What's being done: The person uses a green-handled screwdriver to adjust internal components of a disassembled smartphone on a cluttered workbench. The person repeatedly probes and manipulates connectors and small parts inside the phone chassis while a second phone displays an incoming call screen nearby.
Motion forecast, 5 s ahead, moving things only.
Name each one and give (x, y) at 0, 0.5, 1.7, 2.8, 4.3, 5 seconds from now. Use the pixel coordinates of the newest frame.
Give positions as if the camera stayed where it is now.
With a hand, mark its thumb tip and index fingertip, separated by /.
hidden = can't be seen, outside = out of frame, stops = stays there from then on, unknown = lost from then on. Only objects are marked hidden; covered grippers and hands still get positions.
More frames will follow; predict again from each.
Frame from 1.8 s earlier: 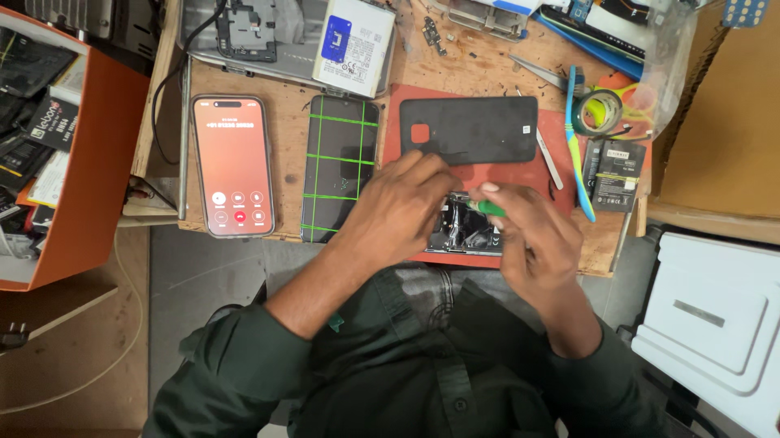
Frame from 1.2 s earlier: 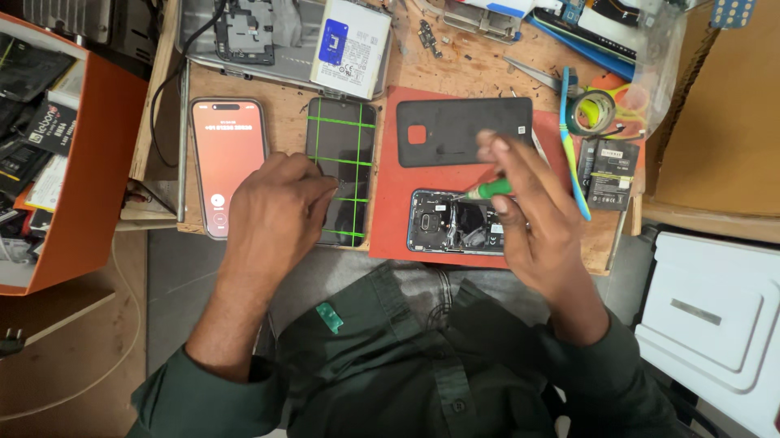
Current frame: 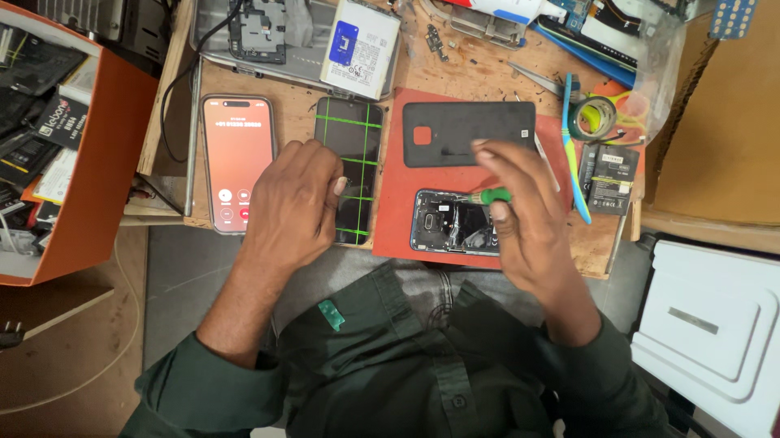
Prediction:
green-handled screwdriver: (489, 196) (485, 192) (486, 211) (480, 217) (453, 232) (453, 232)
left hand: (336, 181)/(332, 175) (343, 181)/(334, 179) (405, 217)/(392, 213) (423, 236)/(414, 227) (389, 242)/(416, 225) (388, 243)/(415, 227)
right hand: (491, 204)/(489, 168) (489, 193)/(478, 160) (462, 213)/(481, 181) (471, 222)/(495, 183) (452, 232)/(450, 210) (453, 233)/(452, 208)

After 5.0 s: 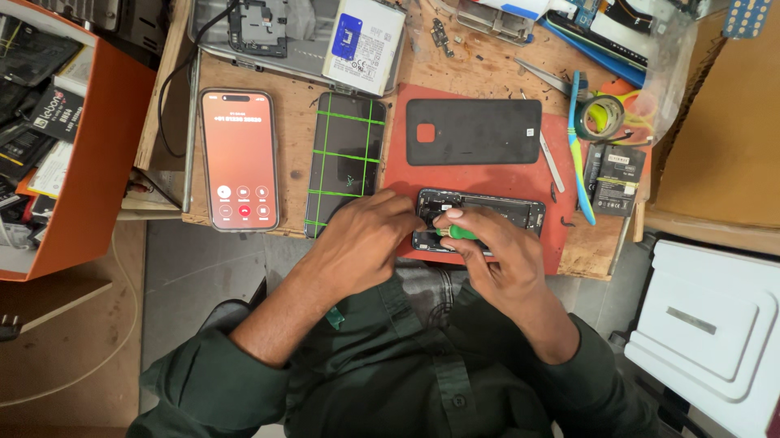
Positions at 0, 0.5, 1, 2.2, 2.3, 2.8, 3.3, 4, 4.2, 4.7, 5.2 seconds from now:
green-handled screwdriver: (455, 232) (454, 231) hidden (430, 244) (437, 238) (428, 235) (429, 248) (442, 236) (445, 233) (440, 231) (439, 234)
left hand: (389, 243)/(415, 227) (387, 244)/(417, 227) (353, 204)/(378, 184) (333, 181)/(331, 181) (332, 176)/(332, 176) (336, 178)/(330, 171) (340, 179)/(331, 175) (350, 179)/(337, 177) (344, 176)/(339, 173) (386, 208)/(376, 201) (396, 221)/(375, 212)
right hand: (455, 233)/(454, 209) (457, 232)/(454, 209) (465, 252)/(432, 235) (455, 240)/(425, 219) (427, 238)/(432, 206) (425, 249)/(428, 217) (439, 245)/(420, 232) (438, 231)/(435, 210) (454, 249)/(445, 215) (446, 242)/(438, 205) (430, 252)/(436, 218)

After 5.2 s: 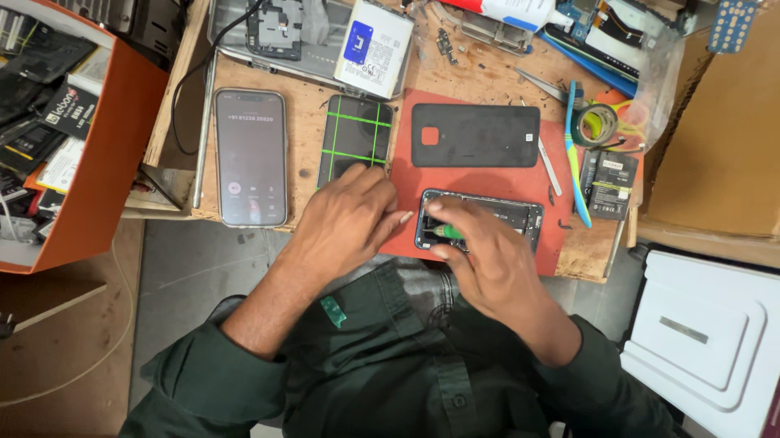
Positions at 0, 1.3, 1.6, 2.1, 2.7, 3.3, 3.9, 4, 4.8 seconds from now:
green-handled screwdriver: (447, 231) (476, 234) (481, 236) (466, 241) (457, 252) stops
left hand: (405, 220)/(385, 211) (422, 246)/(416, 237) (426, 249)/(422, 237) (395, 256)/(420, 236) (396, 257)/(418, 240) (400, 251)/(419, 240) (398, 249)/(421, 240) (401, 250)/(421, 239) (402, 249)/(413, 239)
right hand: (438, 249)/(445, 215) (469, 240)/(487, 206) (470, 241)/(494, 209) (463, 242)/(472, 218) (460, 249)/(459, 235) stops

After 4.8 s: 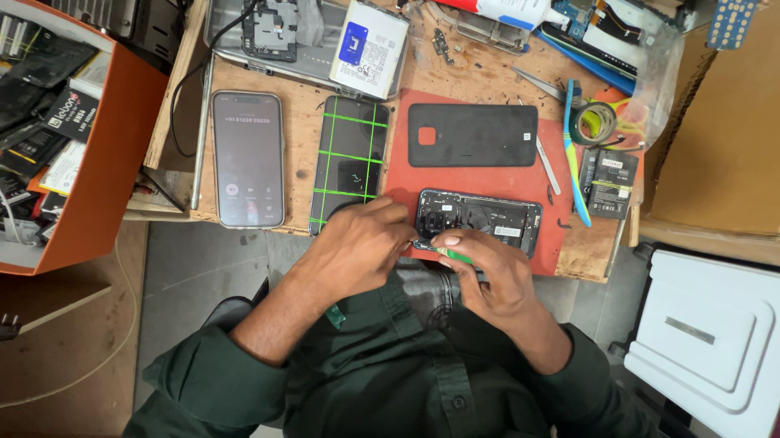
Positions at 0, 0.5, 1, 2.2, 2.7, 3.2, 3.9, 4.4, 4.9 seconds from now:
green-handled screwdriver: (453, 254) (452, 253) (452, 253) hidden hidden (429, 251) hidden hidden hidden
left hand: (398, 250)/(409, 240) (401, 249)/(409, 241) (398, 249)/(407, 242) (331, 170)/(336, 157) (352, 184)/(355, 175) (349, 179)/(346, 177) (355, 176)/(343, 178) (360, 183)/(347, 182) (373, 203)/(362, 199)
right hand: (455, 252)/(453, 235) (453, 250)/(455, 234) (454, 250)/(453, 234) (420, 263)/(420, 239) (416, 263)/(419, 236) (433, 265)/(424, 240) (416, 264)/(419, 240) (421, 265)/(416, 255) (434, 261)/(415, 239)

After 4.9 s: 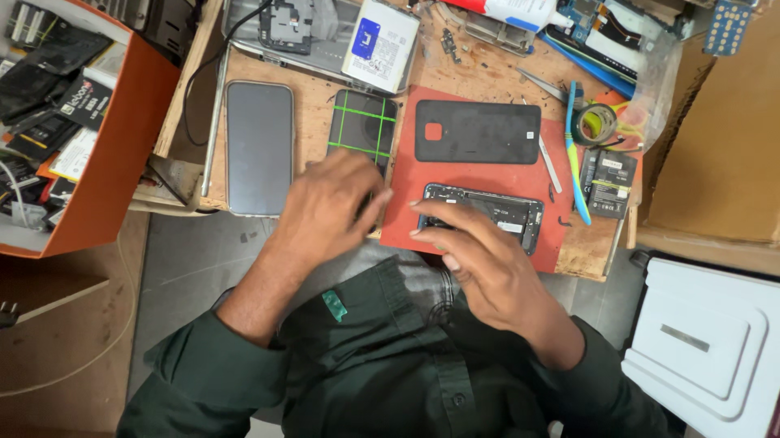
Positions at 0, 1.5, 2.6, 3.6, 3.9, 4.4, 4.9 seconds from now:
green-handled screwdriver: hidden (443, 251) (437, 239) (505, 220) (509, 218) (487, 224) (478, 229)
left hand: (385, 199)/(374, 195) (402, 251)/(407, 243) (398, 255)/(392, 252) (439, 238)/(426, 228) (438, 237)/(428, 225) (424, 231)/(420, 220) (418, 224)/(416, 219)
right hand: (444, 256)/(427, 234) (457, 259)/(429, 236) (422, 244)/(430, 217) (493, 215)/(530, 183) (500, 211)/(534, 185) (482, 227)/(495, 198) (479, 232)/(480, 200)

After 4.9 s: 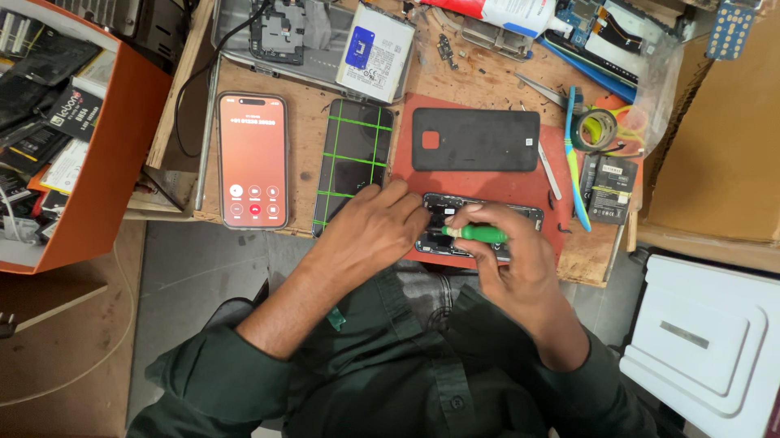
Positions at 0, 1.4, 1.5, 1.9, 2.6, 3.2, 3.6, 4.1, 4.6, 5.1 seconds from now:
green-handled screwdriver: (472, 234) (488, 207) (496, 207) (502, 203) (514, 200) (504, 205) (501, 205) (489, 208) (482, 209) (474, 212)
left hand: (411, 229)/(409, 224) (423, 222)/(427, 213) (425, 222)/(427, 216) (433, 215)/(427, 203) (436, 228)/(420, 216) (442, 231)/(429, 218) (441, 229)/(427, 215) (432, 219)/(429, 210) (416, 223)/(433, 209) (413, 225)/(431, 208)
right hand: (473, 236)/(474, 205) (483, 211)/(496, 184) (491, 208)/(507, 181) (495, 205)/(514, 177) (506, 203)/(540, 170) (493, 208)/(519, 178) (494, 209)/(512, 182) (484, 210)/(498, 187) (476, 209)/(483, 190) (468, 211)/(475, 195)

